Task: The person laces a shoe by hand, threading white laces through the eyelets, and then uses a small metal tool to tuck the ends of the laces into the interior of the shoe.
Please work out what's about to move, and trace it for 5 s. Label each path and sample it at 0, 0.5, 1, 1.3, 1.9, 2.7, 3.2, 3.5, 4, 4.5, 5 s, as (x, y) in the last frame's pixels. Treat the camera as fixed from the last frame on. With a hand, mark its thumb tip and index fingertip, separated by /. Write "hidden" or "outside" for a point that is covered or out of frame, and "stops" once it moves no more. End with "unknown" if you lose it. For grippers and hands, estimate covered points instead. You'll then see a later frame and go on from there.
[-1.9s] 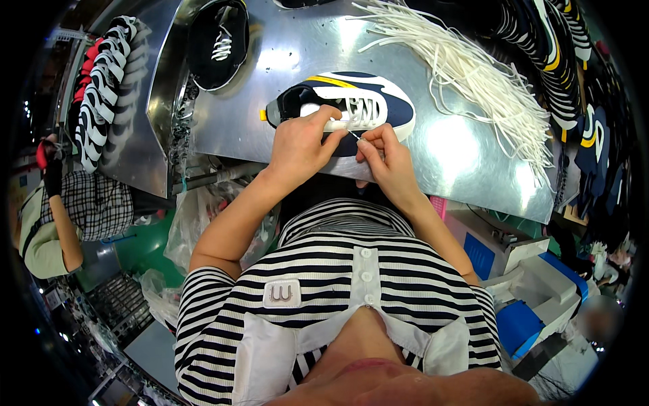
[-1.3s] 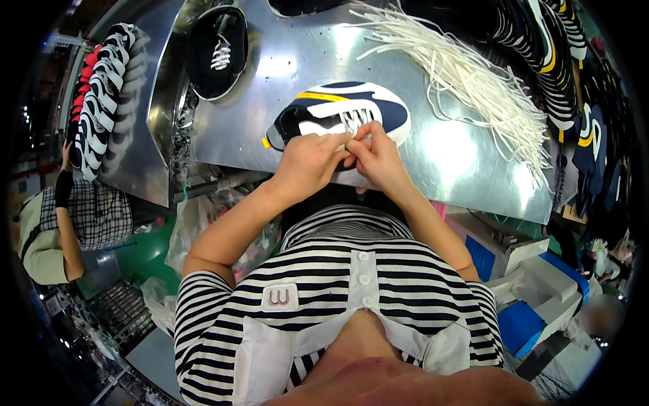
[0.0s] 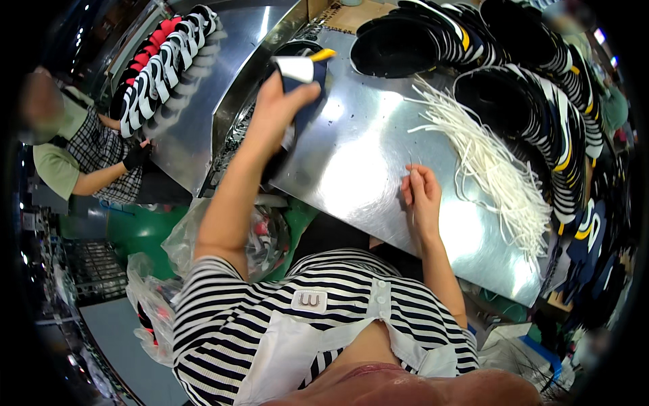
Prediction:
navy, white and yellow shoe upper: (299, 93) (282, 60) (277, 53) (347, 80) stops
navy, white and yellow shoe upper: (396, 49) (396, 49) (396, 49) (400, 48) (380, 91) (355, 126) (418, 141) (372, 168) (373, 161) (367, 176) (405, 160)
white shoelace: hidden hidden hidden hidden hidden (451, 83) hidden (431, 202) (389, 204) (390, 226) (409, 227)
small metal lacing tool: (412, 167) (409, 175) (407, 181) (406, 185) (434, 165) (469, 86) hidden hidden hidden hidden (445, 200)
left hand: (311, 90)/(302, 79) (336, 64)/(327, 45) (344, 60)/(337, 50) (397, 41)/(395, 12) (393, 105)/(397, 79) (409, 124)/(391, 111) (368, 112)/(396, 111) (324, 148)/(342, 148) (360, 154)/(359, 143) (390, 161)/(396, 163) (422, 176)/(423, 177)
right hand: (412, 172)/(405, 168) (414, 183)/(411, 180) (413, 192)/(411, 191) (406, 190)/(405, 184) (424, 163)/(426, 160) (459, 89)/(460, 85) unknown

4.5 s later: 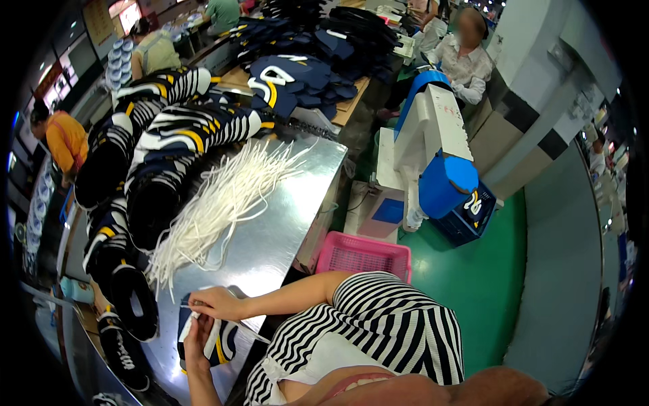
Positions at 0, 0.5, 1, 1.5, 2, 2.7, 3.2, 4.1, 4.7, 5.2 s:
navy, white and yellow shoe upper: (210, 333) (188, 311) (200, 314) (204, 313) (195, 322) (194, 318) (176, 310) (208, 326) (209, 322) (209, 320)
white shoelace: (243, 328) (227, 326) (232, 321) (235, 315) (233, 323) (233, 319) (216, 324) (221, 315) (217, 304) (211, 301)
small metal lacing tool: hidden (204, 295) (215, 301) hidden hidden (212, 279) (206, 305) (205, 295) (218, 293) (231, 304)
left hand: (192, 318)/(201, 307) (188, 310)/(197, 302) (200, 313)/(205, 309) (210, 306)/(210, 300) (199, 319)/(205, 311) (203, 330)/(199, 324) (189, 324)/(183, 316) (215, 332)/(211, 326) (215, 311)/(213, 314) (215, 309)/(212, 313)
right hand: (194, 309)/(195, 305) (198, 305)/(200, 308) (210, 312)/(214, 312) (220, 295)/(217, 290) (217, 298)/(214, 292) (204, 294)/(206, 284) (202, 323)/(207, 318) (203, 308)/(200, 304) (214, 297)/(214, 291) (229, 307)/(231, 304)

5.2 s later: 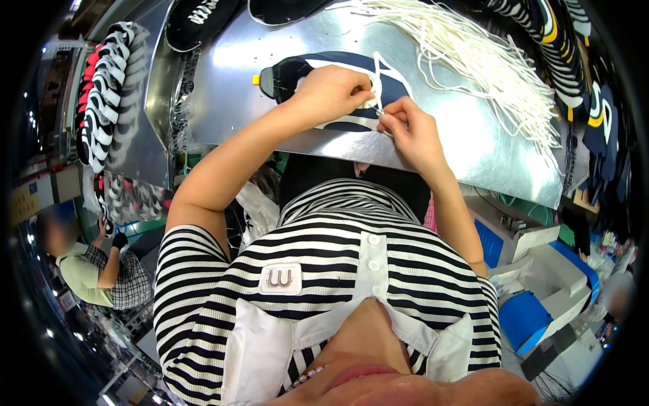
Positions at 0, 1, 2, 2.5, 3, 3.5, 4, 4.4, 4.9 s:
navy, white and yellow shoe upper: (340, 89) (312, 79) (331, 72) (319, 77) (335, 91) (320, 82) (323, 92) (316, 90) (314, 94)
white shoelace: (378, 89) (370, 118) (354, 125) (334, 116) (251, 82) (360, 95) (359, 96) (349, 109) (350, 112)
small metal lacing tool: (388, 118) (408, 132) (414, 73) (409, 88) (421, 90) (375, 71) (376, 72) (365, 83) (364, 90)
left hand: (371, 98)/(361, 94) (332, 112)/(344, 102) (337, 79)/(336, 78) (274, 72)/(281, 67) (162, 90)/(160, 83) (351, 62)/(349, 55) (345, 63)/(340, 87) (341, 87)/(337, 98) (337, 96)/(337, 98)
right hand: (383, 117)/(387, 117) (403, 129)/(409, 119) (390, 76)/(403, 67) (388, 85)/(397, 79) (399, 92)/(409, 85) (359, 74)/(355, 65) (356, 75)/(361, 60) (349, 91)/(361, 68) (348, 98)/(356, 78)

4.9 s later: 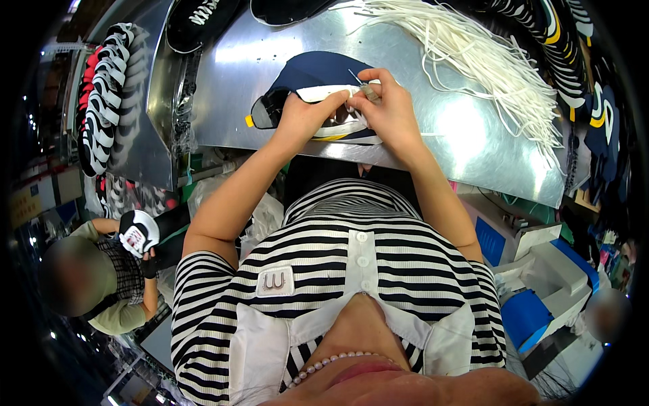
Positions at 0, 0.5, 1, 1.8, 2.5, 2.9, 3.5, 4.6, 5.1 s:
navy, white and yellow shoe upper: (319, 95) (321, 98) (325, 99) (326, 97) (328, 102) (334, 101) (337, 96) (339, 97) (342, 105)
white shoelace: (355, 114) (353, 116) (362, 115) (362, 114) (343, 78) (363, 108) (363, 103) (347, 130) (352, 134)
small metal lacing tool: (369, 91) (367, 97) (381, 111) (383, 68) (365, 65) (391, 59) (370, 122) hidden (342, 103)
left hand: (343, 97)/(342, 100) (346, 103)/(346, 101) (346, 101)/(342, 98) (343, 94)/(346, 105) (209, 78)/(229, 55) (329, 124)/(328, 117) (345, 118)/(334, 103) (328, 123)/(320, 117) (332, 126)/(325, 122)
right hand: (353, 100)/(361, 79) (355, 103)/(364, 87) (367, 108)/(373, 99) (376, 76)/(375, 66) (363, 69)/(366, 64) (382, 61)/(380, 52) (366, 129)/(371, 116) (338, 111)/(335, 104) (340, 118)/(337, 107)

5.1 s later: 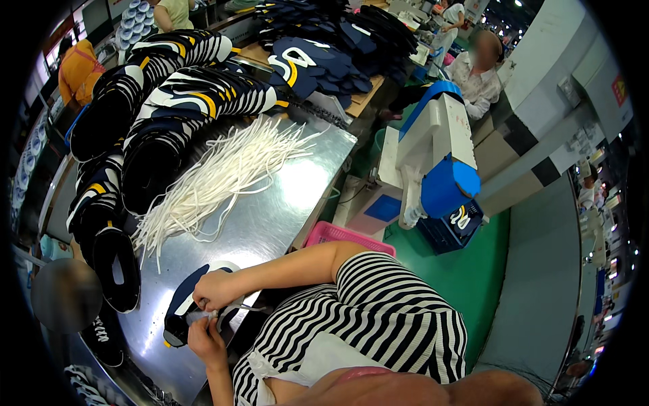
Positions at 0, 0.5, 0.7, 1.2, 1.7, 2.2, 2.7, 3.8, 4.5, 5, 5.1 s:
navy, white and yellow shoe upper: (201, 304) (200, 306) (204, 308) (209, 301) (206, 297) (212, 296) (198, 294) (198, 285) (182, 287) (183, 288) (191, 291)
white shoelace: (225, 309) (196, 292) (216, 294) (222, 290) (223, 296) (221, 309) (204, 291) (201, 281) stops
small metal lacing tool: (202, 302) (175, 261) (199, 274) (200, 275) hidden hidden hidden hidden (219, 270) (244, 294) (213, 264)
left hand: (212, 319)/(207, 321) (216, 319)/(199, 311) (202, 305)/(184, 295) (206, 295)/(192, 291) (211, 297)/(198, 287) (200, 298)/(190, 286) (184, 298)/(172, 287) (199, 299)/(192, 294) (205, 292)/(197, 289) stops
right hand: (211, 310)/(204, 307) (180, 267)/(172, 262) (198, 289)/(190, 284) (201, 282)/(198, 275) (215, 290)/(209, 278) (216, 289)/(213, 283) (213, 280)/(208, 273) (223, 305)/(220, 300) (212, 285)/(215, 283) (239, 303)/(236, 305) (208, 277)/(207, 277)

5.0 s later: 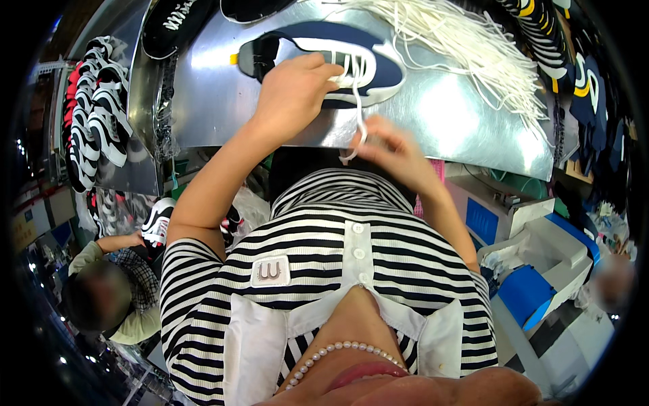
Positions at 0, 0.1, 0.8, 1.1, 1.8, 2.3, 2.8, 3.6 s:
navy, white and yellow shoe upper: (324, 63) (323, 72) (326, 77) (325, 77) (311, 76) (320, 76) (326, 80) (337, 90)
white shoelace: (356, 83) (357, 77) (355, 79) (352, 77) (320, 83) (317, 98) (325, 105) (352, 85)
small metal lacing tool: (375, 142) (388, 86) (382, 91) (365, 106) (404, 102) (368, 86) (332, 73) (393, 43)
left hand: (332, 86)/(336, 71) (329, 87)/(331, 73) (345, 96)/(334, 84) (343, 98)/(331, 85) (307, 94)/(299, 89) (317, 96)/(314, 92) (323, 102)/(321, 96) (327, 108)/(328, 100)
right hand: (360, 142)/(353, 138) (368, 88)/(363, 85) (368, 90)/(376, 83) (361, 108)/(365, 107) (378, 109)/(386, 92) (330, 90)/(331, 67) (329, 88)/(325, 80) (374, 41)/(372, 36)

